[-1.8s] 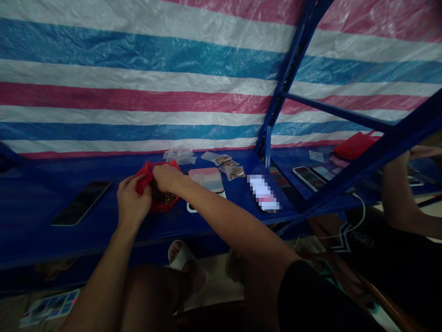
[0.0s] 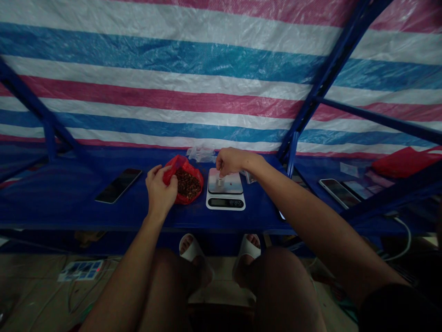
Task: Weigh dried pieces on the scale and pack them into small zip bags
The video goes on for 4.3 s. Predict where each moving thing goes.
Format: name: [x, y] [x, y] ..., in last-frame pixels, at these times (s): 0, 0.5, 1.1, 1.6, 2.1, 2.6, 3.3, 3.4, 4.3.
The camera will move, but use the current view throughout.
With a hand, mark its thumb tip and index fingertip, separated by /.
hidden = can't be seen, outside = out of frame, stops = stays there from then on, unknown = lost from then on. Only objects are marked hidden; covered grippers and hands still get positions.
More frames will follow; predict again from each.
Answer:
small metal cup: [220, 180] [220, 181] [220, 182] [220, 182] [187, 176] hidden hidden hidden hidden
left hand: [173, 176]/[172, 168] [173, 176]/[173, 169] [173, 176]/[173, 168] [211, 179]/[210, 171] [194, 177]/[192, 166] unknown
right hand: [222, 176]/[218, 171] [222, 177]/[216, 171] [222, 175]/[217, 173] [221, 170]/[217, 169] [211, 181]/[208, 179] [206, 172]/[197, 174] [238, 187]/[236, 190] [239, 196]/[236, 197] [244, 206]/[238, 204]

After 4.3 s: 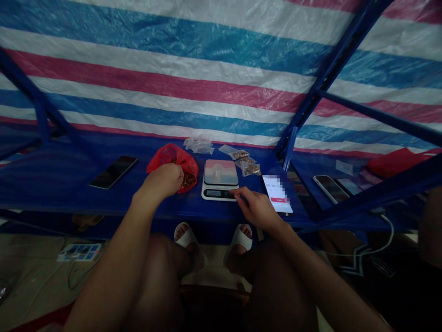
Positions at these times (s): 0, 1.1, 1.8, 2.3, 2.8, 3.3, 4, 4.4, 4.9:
small metal cup: hidden hidden hidden [174, 174] [179, 170] [212, 159] [218, 169] stops
left hand: [178, 178]/[181, 184] [182, 169]/[183, 169] [173, 179]/[182, 175] [164, 177]/[177, 166] [171, 179]/[180, 165] [175, 174]/[182, 164] [179, 169]/[185, 166] [197, 170]/[196, 173] [206, 167]/[207, 168]
right hand: [236, 197]/[231, 194] [238, 197]/[236, 197] [213, 189]/[209, 191] [181, 181]/[179, 177] unknown

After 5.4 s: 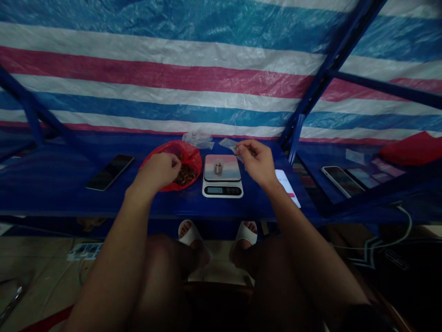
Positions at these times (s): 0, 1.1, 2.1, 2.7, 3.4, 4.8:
left hand: [180, 164]/[182, 167] [180, 170]/[184, 168] [222, 159]/[225, 157] [218, 161]/[224, 159] [222, 163]/[229, 160] [189, 178]/[191, 173]
right hand: [237, 146]/[234, 147] [234, 153]/[233, 159] [234, 155]/[234, 161] [233, 156]/[232, 162] [232, 156]/[231, 162] [230, 159]/[229, 165]

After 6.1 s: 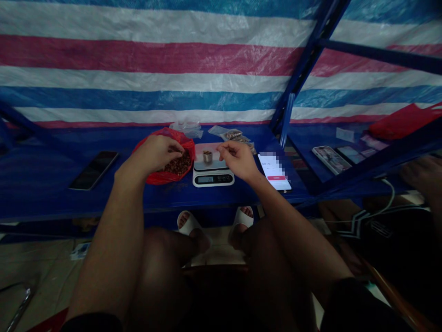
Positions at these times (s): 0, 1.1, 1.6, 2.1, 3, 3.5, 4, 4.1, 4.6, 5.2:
pinch of brown dried pieces: [180, 152] [196, 142] [209, 146] [209, 147] [209, 147] [210, 144] hidden hidden hidden hidden
left hand: [181, 154]/[184, 155] [200, 148]/[204, 145] [211, 148]/[216, 148] [209, 149]/[214, 150] [208, 150]/[215, 147] [210, 145]/[218, 142] [210, 138]/[213, 130] [209, 137]/[211, 128] [209, 141]/[205, 137] [205, 146]/[211, 140]
right hand: [217, 148]/[217, 155] [217, 147]/[218, 153] [220, 147]/[218, 151] [218, 147]/[217, 152] [217, 154]/[209, 148] [218, 149]/[212, 146] [206, 143]/[208, 136] [206, 141]/[207, 133] [209, 145]/[209, 144] [210, 151]/[207, 153]

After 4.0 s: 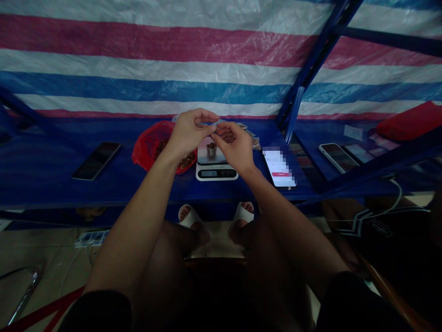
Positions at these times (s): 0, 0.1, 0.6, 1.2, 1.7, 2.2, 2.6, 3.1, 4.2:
pinch of brown dried pieces: hidden hidden hidden hidden hidden hidden [180, 155] [174, 147] [213, 139]
left hand: [214, 130]/[218, 121] [214, 128]/[216, 120] [213, 133]/[209, 129] [209, 139]/[216, 132] [210, 143]/[219, 134] [188, 134]/[198, 130] [180, 162]/[184, 156] [174, 150]/[178, 150] [211, 139]/[215, 141]
right hand: [210, 135]/[212, 128] [210, 133]/[211, 125] [213, 137]/[213, 137] [214, 144]/[211, 146] [215, 144]/[211, 145] [219, 140]/[212, 141] [221, 141]/[214, 141] [222, 141]/[215, 142] [218, 142]/[212, 142]

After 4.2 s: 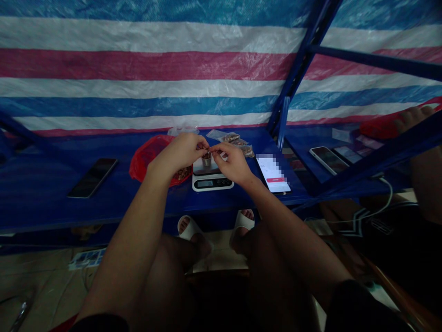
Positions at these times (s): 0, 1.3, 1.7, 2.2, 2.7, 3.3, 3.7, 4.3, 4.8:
pinch of brown dried pieces: [207, 150] [207, 140] [206, 141] [204, 150] hidden hidden hidden hidden hidden
left hand: [205, 152]/[209, 152] [207, 136]/[211, 132] [207, 139]/[209, 134] [203, 149]/[207, 146] [203, 151]/[207, 148] [206, 152]/[211, 151] [203, 152]/[209, 150] [202, 150]/[206, 148] [200, 151]/[205, 151]
right hand: [212, 154]/[206, 153] [201, 147]/[203, 136] [203, 142]/[205, 140] [205, 152]/[206, 147] [212, 145]/[208, 137] [211, 144]/[214, 123] [202, 147]/[203, 123] [206, 147]/[203, 131] [215, 152]/[208, 146]

